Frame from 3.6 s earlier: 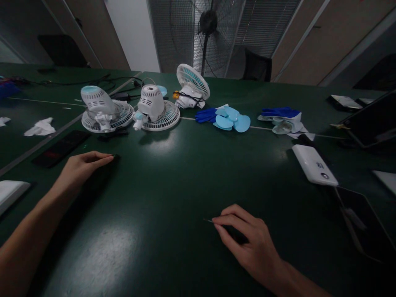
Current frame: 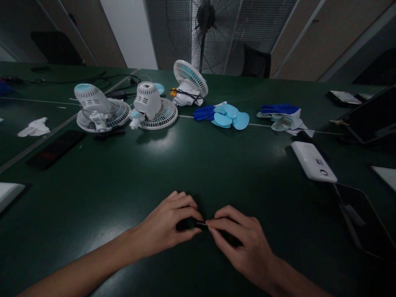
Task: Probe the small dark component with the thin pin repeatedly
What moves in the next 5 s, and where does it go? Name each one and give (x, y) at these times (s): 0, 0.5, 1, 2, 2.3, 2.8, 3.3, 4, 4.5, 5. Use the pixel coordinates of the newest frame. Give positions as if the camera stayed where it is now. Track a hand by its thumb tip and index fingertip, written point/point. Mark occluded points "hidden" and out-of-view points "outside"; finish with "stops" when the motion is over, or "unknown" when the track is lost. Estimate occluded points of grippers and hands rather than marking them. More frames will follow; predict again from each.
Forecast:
small black and green component: (199, 223) (195, 219) (137, 158) (107, 150) stops
left hand: (199, 232)/(203, 224) (196, 228)/(199, 219) (138, 164)/(138, 157) (95, 160)/(89, 160) (90, 150)/(83, 149) (92, 153)/(89, 150) (96, 152)/(93, 148) (108, 152)/(105, 147) stops

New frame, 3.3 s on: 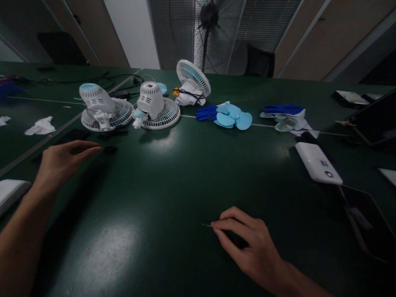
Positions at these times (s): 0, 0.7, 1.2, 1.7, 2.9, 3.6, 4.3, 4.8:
small black and green component: (110, 149) (110, 149) (111, 148) (111, 148) (113, 149) (135, 154) (203, 220) (203, 218)
left hand: (100, 151)/(97, 147) (112, 151)/(109, 146) (109, 150)/(107, 145) (111, 150)/(106, 146) (113, 151)/(109, 146) (138, 157)/(136, 154) (201, 229)/(208, 218) (200, 226)/(204, 220)

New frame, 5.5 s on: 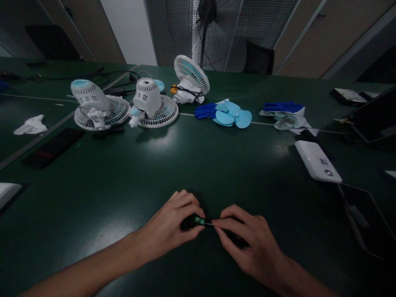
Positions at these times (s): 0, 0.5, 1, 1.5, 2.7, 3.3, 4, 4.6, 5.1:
small black and green component: (200, 221) (202, 226) (141, 165) (118, 157) stops
left hand: (202, 227)/(205, 221) (199, 235)/(205, 225) (140, 170)/(142, 164) (109, 157)/(109, 147) (79, 155)/(87, 149) (98, 170)/(101, 163) (102, 161)/(101, 156) (105, 155)/(102, 148) (113, 157)/(112, 151)

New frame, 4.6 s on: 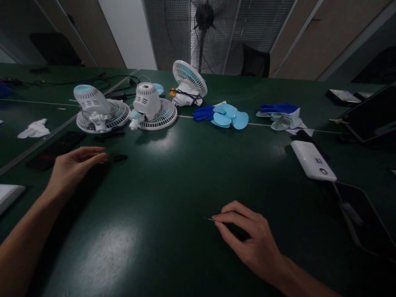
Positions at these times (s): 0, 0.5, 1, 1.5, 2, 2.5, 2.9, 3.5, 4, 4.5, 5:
small black and green component: (119, 158) (119, 158) (121, 157) (121, 157) (121, 156) (124, 152) (123, 155) (199, 214) (203, 221) stops
left hand: (107, 157)/(104, 150) (114, 158)/(113, 153) (119, 160)/(117, 155) (120, 160)/(118, 156) (121, 158)/(119, 154) (123, 161)/(125, 151) (121, 157)/(119, 155) (195, 214)/(199, 213) (200, 228)/(205, 220) (202, 227)/(206, 221) (203, 228)/(208, 223)

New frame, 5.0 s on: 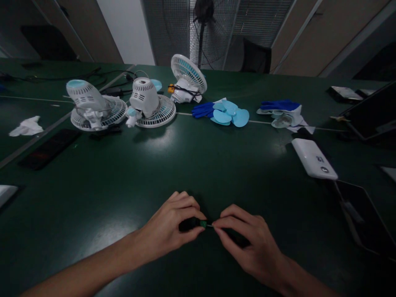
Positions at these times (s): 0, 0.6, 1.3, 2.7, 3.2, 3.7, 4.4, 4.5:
small black and green component: (202, 224) (199, 223) (132, 168) (118, 159) (118, 159) (121, 159) stops
left hand: (203, 229)/(208, 224) (201, 229)/(205, 223) (134, 173)/(136, 167) (105, 163)/(100, 158) (115, 161)/(114, 155) (120, 162)/(118, 156) stops

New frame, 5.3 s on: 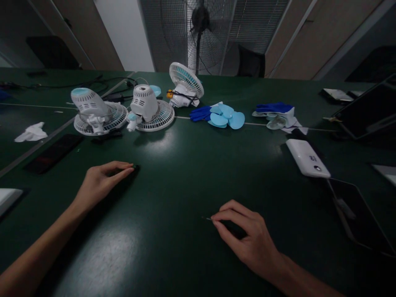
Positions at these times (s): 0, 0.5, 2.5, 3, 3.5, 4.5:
small black and green component: (134, 167) (202, 218) (137, 170) (111, 162) stops
thin metal pin: (209, 218) (209, 219) hidden hidden hidden (192, 294)
left hand: (135, 171)/(135, 168) (201, 224)/(207, 219) (136, 174)/(139, 168) (110, 171)/(109, 158) (100, 169)/(95, 170) (102, 164)/(98, 160)

